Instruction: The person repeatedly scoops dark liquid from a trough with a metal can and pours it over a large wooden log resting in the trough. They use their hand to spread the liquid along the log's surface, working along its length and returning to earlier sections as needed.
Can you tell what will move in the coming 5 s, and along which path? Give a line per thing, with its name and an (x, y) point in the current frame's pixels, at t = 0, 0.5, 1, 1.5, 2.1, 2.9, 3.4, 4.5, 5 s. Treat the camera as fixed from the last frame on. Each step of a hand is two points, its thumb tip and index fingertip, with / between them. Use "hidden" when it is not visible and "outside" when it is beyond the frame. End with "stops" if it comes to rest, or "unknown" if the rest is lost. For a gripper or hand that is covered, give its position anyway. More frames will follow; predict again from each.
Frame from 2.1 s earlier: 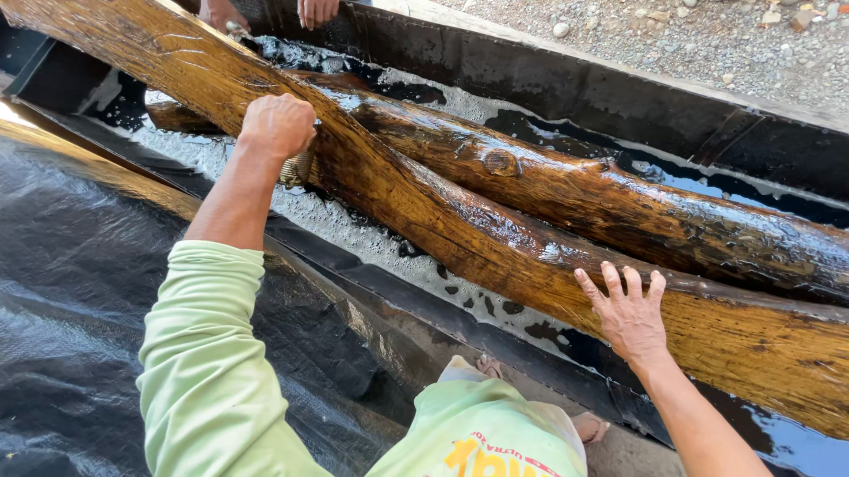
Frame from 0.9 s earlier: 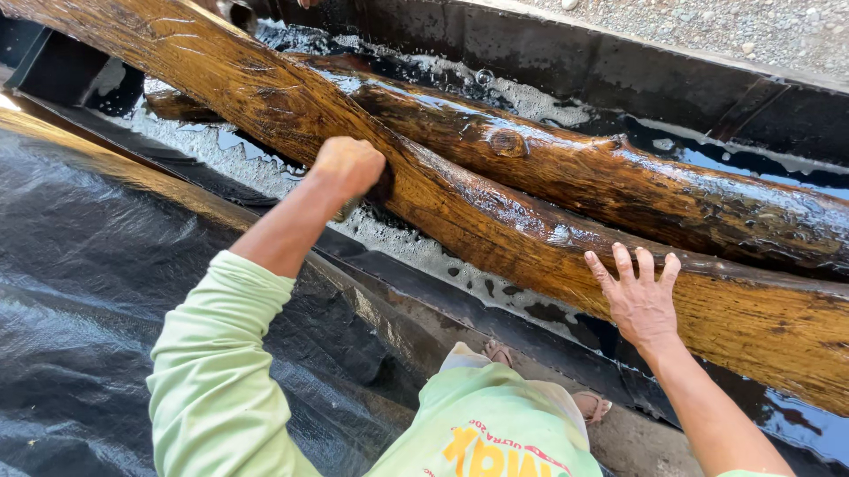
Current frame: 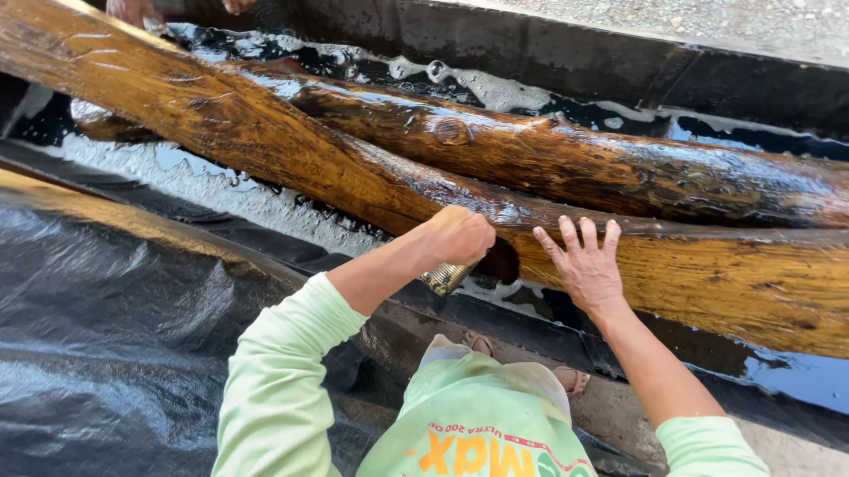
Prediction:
metal can: (451, 269) (402, 175) (475, 126) (576, 150) (778, 320) outside outside outside outside
left hand: (481, 245)/(470, 246) (424, 150)/(415, 152) (528, 152)/(517, 150) (578, 170)/(575, 164) (754, 333)/(744, 321) outside outside outside outside
right hand: (572, 256)/(538, 227) (566, 258)/(536, 226) (561, 258)/(535, 226) (562, 264)/(545, 228) (782, 396)/(835, 372) outside outside outside outside

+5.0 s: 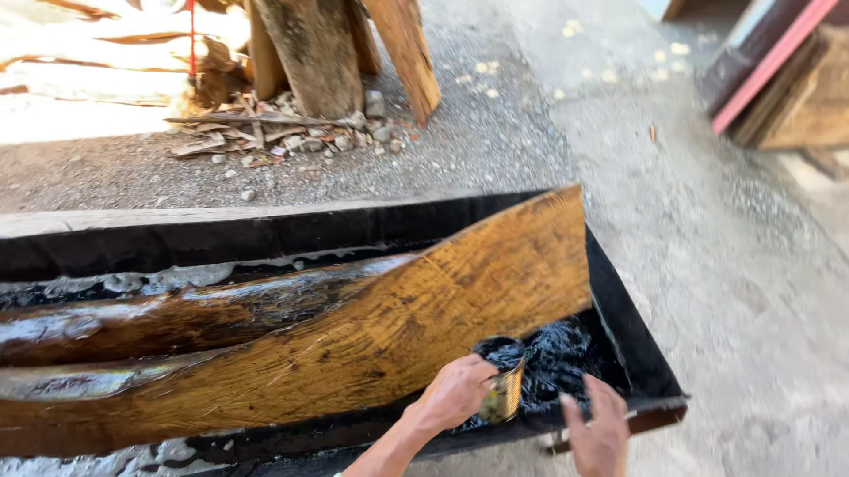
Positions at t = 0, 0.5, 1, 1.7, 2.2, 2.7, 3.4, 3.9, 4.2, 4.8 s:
metal can: (499, 382) (354, 356) (307, 353) (320, 359) (305, 366) (332, 345) (245, 380) (264, 386) (317, 373) (319, 399)
left hand: (489, 384)/(493, 375) (356, 368)/(355, 362) (330, 363)/(330, 358) (322, 366)/(323, 362) (304, 358)/(298, 360) (335, 328)/(326, 332) (248, 357)/(238, 363) (267, 361)/(260, 374) (319, 352)/(312, 359) (328, 371)/(321, 380)
right hand: (565, 398)/(588, 377) (402, 317)/(371, 256) (392, 304)/(374, 261) (397, 318)/(363, 268) (396, 322)/(363, 277) (405, 311)/(364, 280) (395, 334)/(364, 283) stops

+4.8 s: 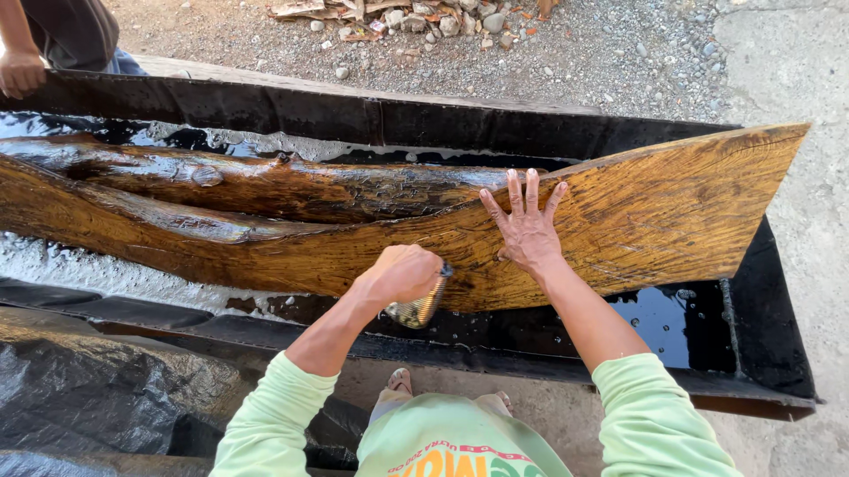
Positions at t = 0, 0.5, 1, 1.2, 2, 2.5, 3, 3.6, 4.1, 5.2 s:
metal can: (419, 297) (444, 298) (437, 304) (463, 311) (331, 307) (373, 289) (415, 301) (484, 309) (700, 324) (620, 327)
left hand: (431, 273)/(422, 279) (457, 283)/(447, 283) (457, 281)/(444, 283) (482, 287)/(469, 290) (353, 275)/(346, 279) (395, 258)/(384, 260) (411, 290)/(407, 294) (494, 311)/(492, 310) (413, 343)/(410, 321) (389, 343)/(379, 321)
right hand: (497, 255)/(481, 191) (497, 259)/(481, 190) (518, 228)/(481, 190) (509, 241)/(482, 192) (500, 258)/(482, 192) (500, 258)/(482, 192) (498, 261)/(482, 194) (488, 340)/(503, 284) (669, 341)/(737, 315) (629, 348)/(628, 302)

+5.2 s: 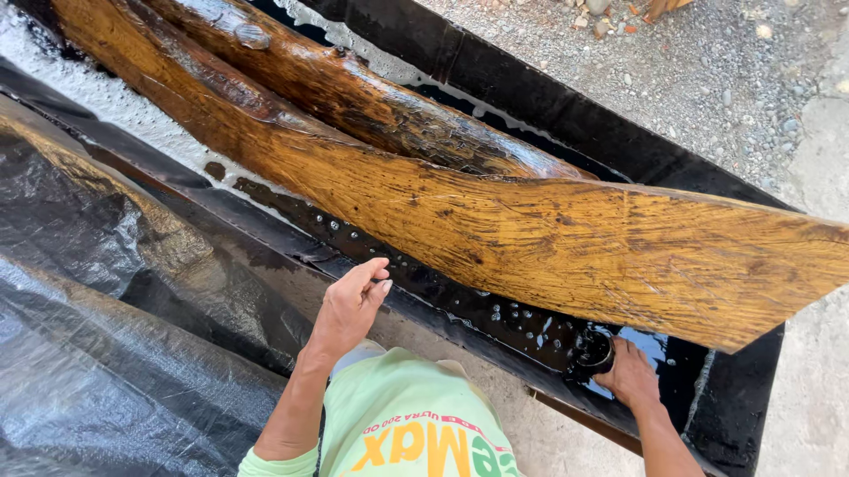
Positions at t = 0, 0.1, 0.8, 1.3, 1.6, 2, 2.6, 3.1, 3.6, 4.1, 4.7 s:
metal can: (596, 354) (593, 357) (660, 325) (730, 259) (703, 242) (675, 238) (699, 248) (823, 267) outside (816, 267) (629, 364)
left hand: (384, 286)/(382, 260) (382, 283)/(380, 258) (403, 277)/(405, 256) (441, 196)/(442, 155) (496, 203)/(497, 165) (478, 189)/(501, 171) (480, 192)/(503, 167) (472, 192)/(501, 168) (471, 190)/(500, 168) (469, 192)/(499, 169) (463, 201)/(487, 173)
right hand: (595, 376)/(614, 335) (594, 379)/(615, 336) (643, 340)/(692, 318) (703, 277)/(760, 238) (679, 263)/(738, 215) (653, 259)/(708, 212) (680, 269)/(741, 224) (793, 289)/outside (841, 291)/outside (781, 303)/outside (630, 396)/(658, 352)

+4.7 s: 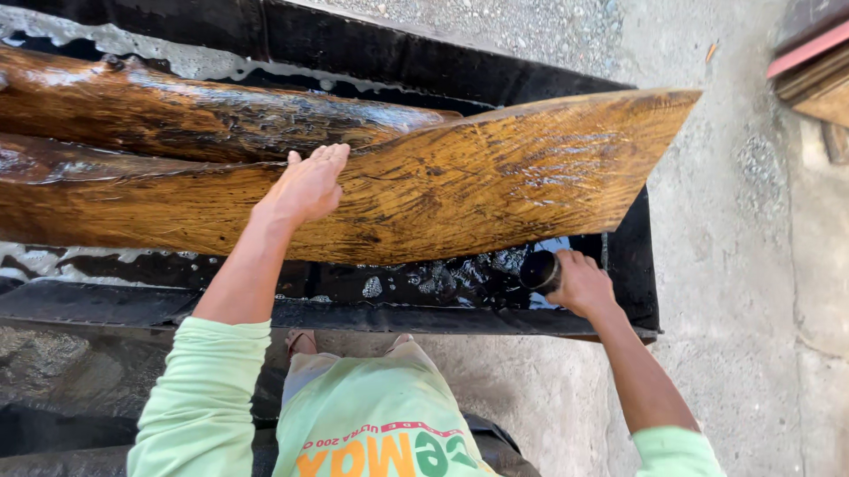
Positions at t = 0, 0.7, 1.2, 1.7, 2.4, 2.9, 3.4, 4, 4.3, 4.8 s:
metal can: (541, 273) (509, 274) (513, 279) (541, 197) (487, 163) (428, 172) (440, 170) (510, 154) (540, 142) (571, 207)
left hand: (330, 184)/(343, 145) (325, 186)/(338, 142) (324, 185)/(342, 142) (324, 178)/(345, 138) (334, 174)/(351, 133) (334, 166)/(352, 129) (329, 168)/(351, 127) (331, 165)/(349, 126) (330, 176)/(349, 134) (329, 182)/(346, 140)
right hand: (551, 300)/(560, 253) (511, 289)/(509, 250) (514, 304)/(529, 255) (531, 224)/(561, 167) (478, 189)/(508, 123) (422, 198)/(448, 130) (434, 194)/(459, 146) (505, 187)/(530, 118) (535, 185)/(557, 107) (569, 242)/(595, 183)

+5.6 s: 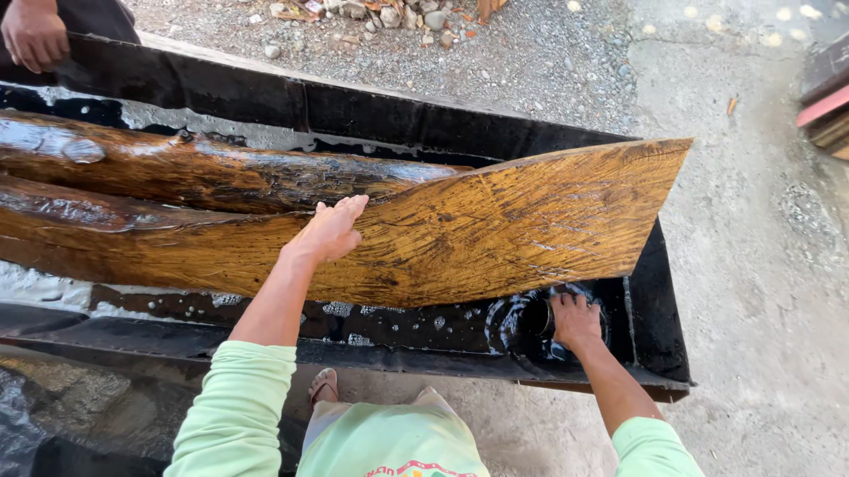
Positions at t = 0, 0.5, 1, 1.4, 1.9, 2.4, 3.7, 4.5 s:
metal can: (541, 318) (529, 327) (519, 315) (440, 268) (328, 252) (237, 237) (360, 303) (529, 313)
left hand: (349, 235)/(363, 194) (350, 234)/(362, 193) (349, 231)/(366, 190) (332, 218)/(340, 185) (242, 234)/(236, 194) (182, 242)/(175, 200) (211, 261)/(197, 220) (268, 236)/(244, 198)
right hand: (556, 329)/(552, 290) (535, 345)/(529, 301) (519, 339)/(528, 288) (435, 291)/(450, 238) (319, 273)/(341, 220) (229, 258)/(251, 208) (371, 336)/(378, 276) (537, 316)/(531, 284)

